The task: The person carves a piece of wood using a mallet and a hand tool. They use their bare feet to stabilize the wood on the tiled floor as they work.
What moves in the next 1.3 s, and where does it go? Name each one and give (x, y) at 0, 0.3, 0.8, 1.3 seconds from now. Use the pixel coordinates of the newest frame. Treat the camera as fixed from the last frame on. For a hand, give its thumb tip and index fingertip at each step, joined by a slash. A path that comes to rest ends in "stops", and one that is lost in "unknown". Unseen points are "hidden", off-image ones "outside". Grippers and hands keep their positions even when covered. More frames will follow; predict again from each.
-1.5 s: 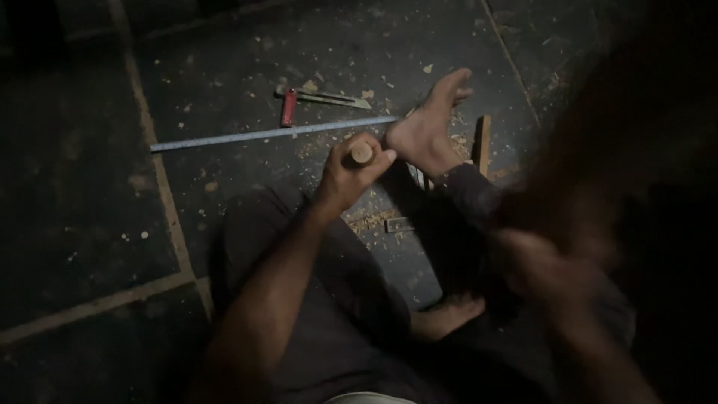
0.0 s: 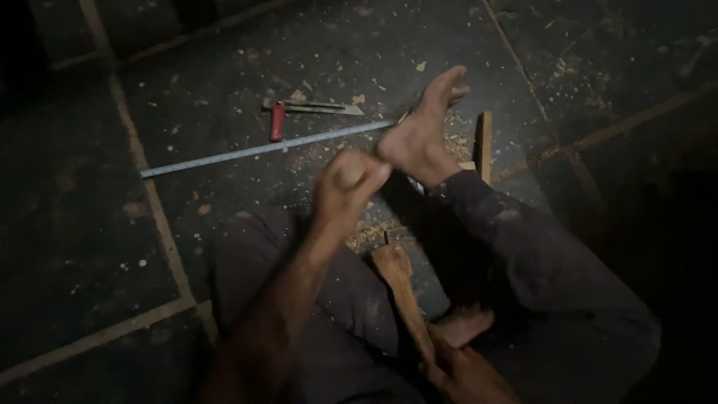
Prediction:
wooden-handled chisel: (350, 175) (340, 196) (332, 213) (407, 245)
wooden mallet: (405, 297) (406, 300) (411, 312) (411, 312)
left hand: (381, 179)/(373, 180) (374, 189)/(363, 197) (358, 190)/(352, 202) (437, 273)/(444, 254)
right hand: (397, 109)/(452, 90) (447, 84)/(450, 103) (455, 93)/(443, 109) (435, 315)/(438, 289)

